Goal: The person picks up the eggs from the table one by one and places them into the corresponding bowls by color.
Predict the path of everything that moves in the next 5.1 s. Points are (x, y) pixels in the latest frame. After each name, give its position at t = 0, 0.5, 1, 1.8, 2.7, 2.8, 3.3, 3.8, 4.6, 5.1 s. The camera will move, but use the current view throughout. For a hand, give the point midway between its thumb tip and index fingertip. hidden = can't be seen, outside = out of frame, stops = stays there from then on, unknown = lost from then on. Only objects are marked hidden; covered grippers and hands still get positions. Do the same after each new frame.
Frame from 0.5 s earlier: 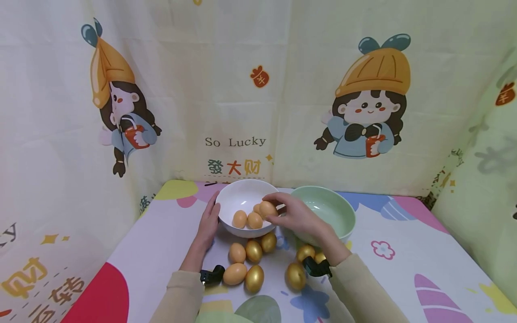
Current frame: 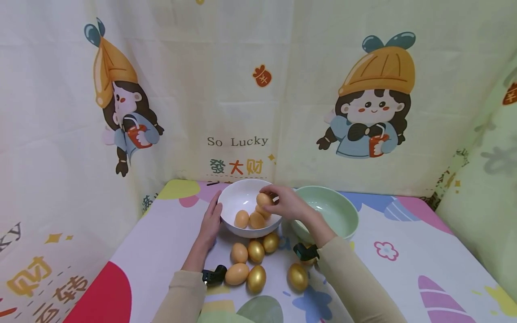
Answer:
brown egg: (264, 200) (261, 205) (261, 207) (262, 213) stops
right hand: (260, 203) (256, 207) (258, 213) (259, 216) (260, 208) (261, 208) (259, 212) (252, 227) (235, 262) (233, 271)

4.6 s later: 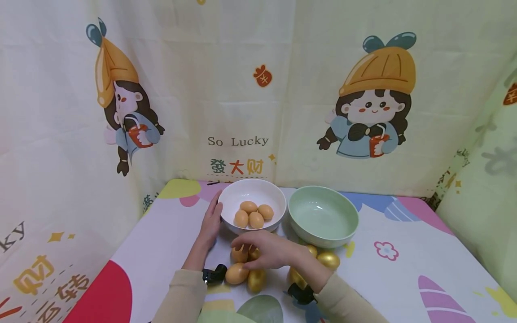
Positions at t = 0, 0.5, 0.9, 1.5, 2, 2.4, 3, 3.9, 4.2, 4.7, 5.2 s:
brown egg: (237, 274) (237, 274) (237, 274) (237, 278) (240, 265) (244, 242) (253, 208) (260, 208) (259, 211) (260, 217) (261, 216)
right hand: (236, 261) (233, 270) (232, 277) (234, 286) (235, 271) (241, 247) (249, 211) (256, 209) (255, 213) (258, 220) (260, 218)

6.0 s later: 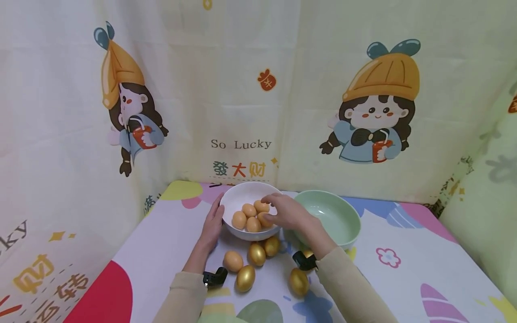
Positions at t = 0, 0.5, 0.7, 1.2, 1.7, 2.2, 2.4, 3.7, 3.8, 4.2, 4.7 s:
brown egg: (233, 261) (233, 261) (233, 261) (233, 261) (233, 261) (233, 261) (233, 261) (230, 260) (230, 261) (230, 260) (239, 241)
right hand: (261, 213) (262, 213) (262, 213) (257, 216) (249, 228) (232, 250) (231, 254) (224, 266) (225, 266) (224, 265) (234, 246)

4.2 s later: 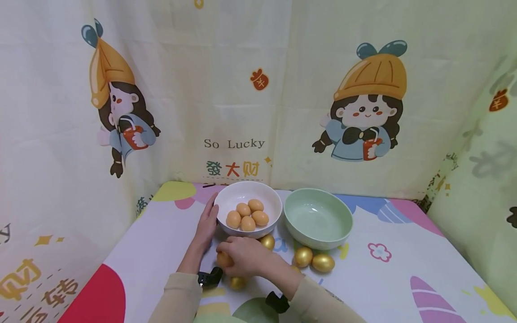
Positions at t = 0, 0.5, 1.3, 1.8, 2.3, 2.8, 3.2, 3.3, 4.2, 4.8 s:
brown egg: (225, 259) (235, 240) (251, 214) (255, 214) (256, 215) (254, 218) (254, 221) (254, 221) (258, 223) (258, 223)
right hand: (219, 264) (229, 245) (247, 218) (251, 217) (251, 217) (250, 221) (250, 225) (250, 226) (264, 207) (311, 206)

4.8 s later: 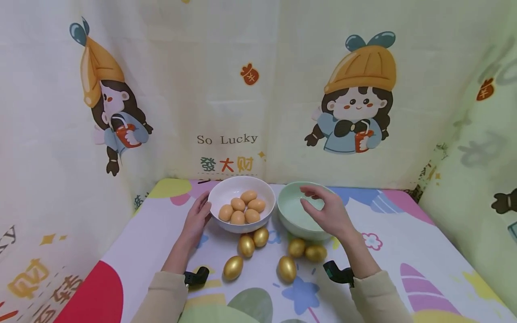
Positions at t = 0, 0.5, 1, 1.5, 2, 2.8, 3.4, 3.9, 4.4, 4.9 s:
golden egg: (233, 268) (233, 268) (233, 268) (233, 268) (233, 268) (233, 266) (253, 239) (284, 208) (295, 198) (301, 203)
left hand: (207, 198) (202, 202) (199, 224) (226, 247) (237, 263) (239, 267) (256, 240) (286, 209) (297, 198) (304, 205)
right hand: (302, 198) (328, 194) (343, 192) (348, 201) stops

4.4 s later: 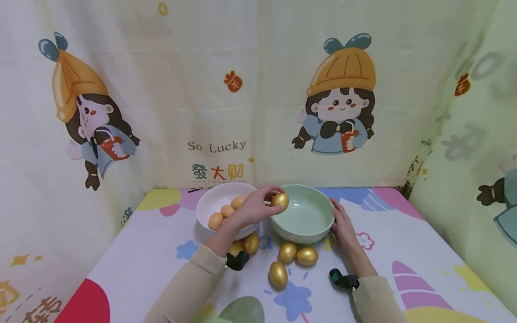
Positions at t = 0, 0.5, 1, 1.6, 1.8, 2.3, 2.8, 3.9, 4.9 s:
golden egg: (279, 202) (287, 207) (292, 212) (295, 222) (296, 221) (291, 220) stops
left hand: (284, 202) (292, 208) (297, 215) (300, 224) (302, 225) (300, 217) (287, 216) (284, 274) (285, 284)

